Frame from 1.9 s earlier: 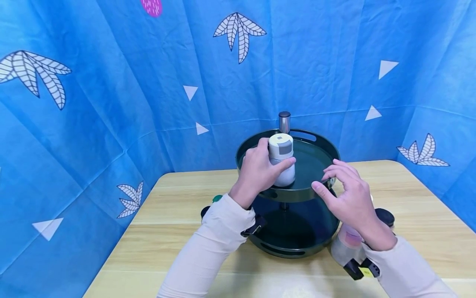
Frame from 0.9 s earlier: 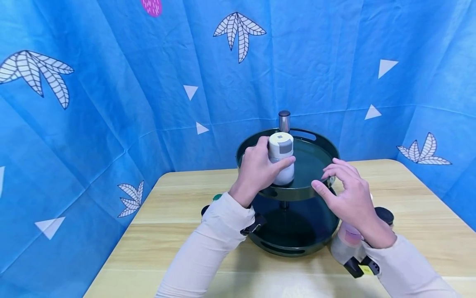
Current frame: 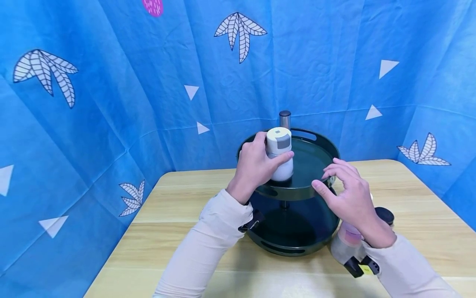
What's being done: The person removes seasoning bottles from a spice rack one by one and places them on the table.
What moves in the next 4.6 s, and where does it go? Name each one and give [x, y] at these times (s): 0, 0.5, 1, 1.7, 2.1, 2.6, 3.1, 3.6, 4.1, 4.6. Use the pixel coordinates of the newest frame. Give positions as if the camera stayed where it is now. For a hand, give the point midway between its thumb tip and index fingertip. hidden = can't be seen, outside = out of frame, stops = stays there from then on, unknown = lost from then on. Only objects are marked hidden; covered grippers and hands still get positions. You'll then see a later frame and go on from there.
white salt shaker with pale green and gray cap: [280, 154] [278, 153] [275, 149] [273, 147] [271, 146] [263, 145] [259, 144] [251, 145] [246, 147] [241, 149]
left hand: [279, 144] [277, 143] [273, 139] [271, 136] [268, 135] [261, 136] [256, 135] [248, 136] [244, 137] [238, 139]

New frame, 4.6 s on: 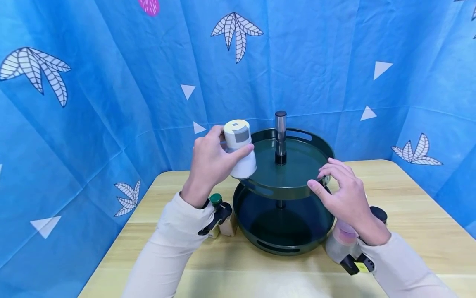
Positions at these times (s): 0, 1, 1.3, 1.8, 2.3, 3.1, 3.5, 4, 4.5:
white salt shaker with pale green and gray cap: [239, 149] [223, 155] [221, 157] [218, 162] [217, 169] [217, 179] [218, 184] [216, 189] [216, 195]
left hand: [237, 139] [220, 146] [217, 148] [214, 153] [213, 161] [212, 170] [214, 176] [212, 182] [213, 187]

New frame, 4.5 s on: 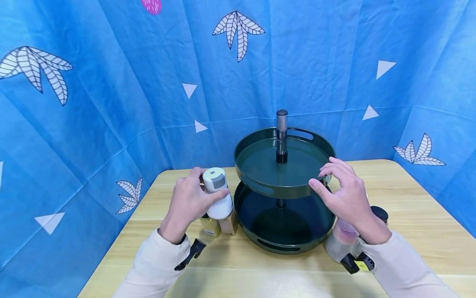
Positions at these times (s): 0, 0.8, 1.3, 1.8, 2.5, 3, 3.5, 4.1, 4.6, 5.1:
white salt shaker with pale green and gray cap: [217, 193] [217, 203] [219, 207] [219, 211] [219, 217] [219, 222] [219, 225] [218, 229] [219, 231] hidden
left hand: [214, 185] [215, 196] [216, 201] [216, 204] [217, 211] [217, 217] [216, 219] [216, 224] [216, 226] unknown

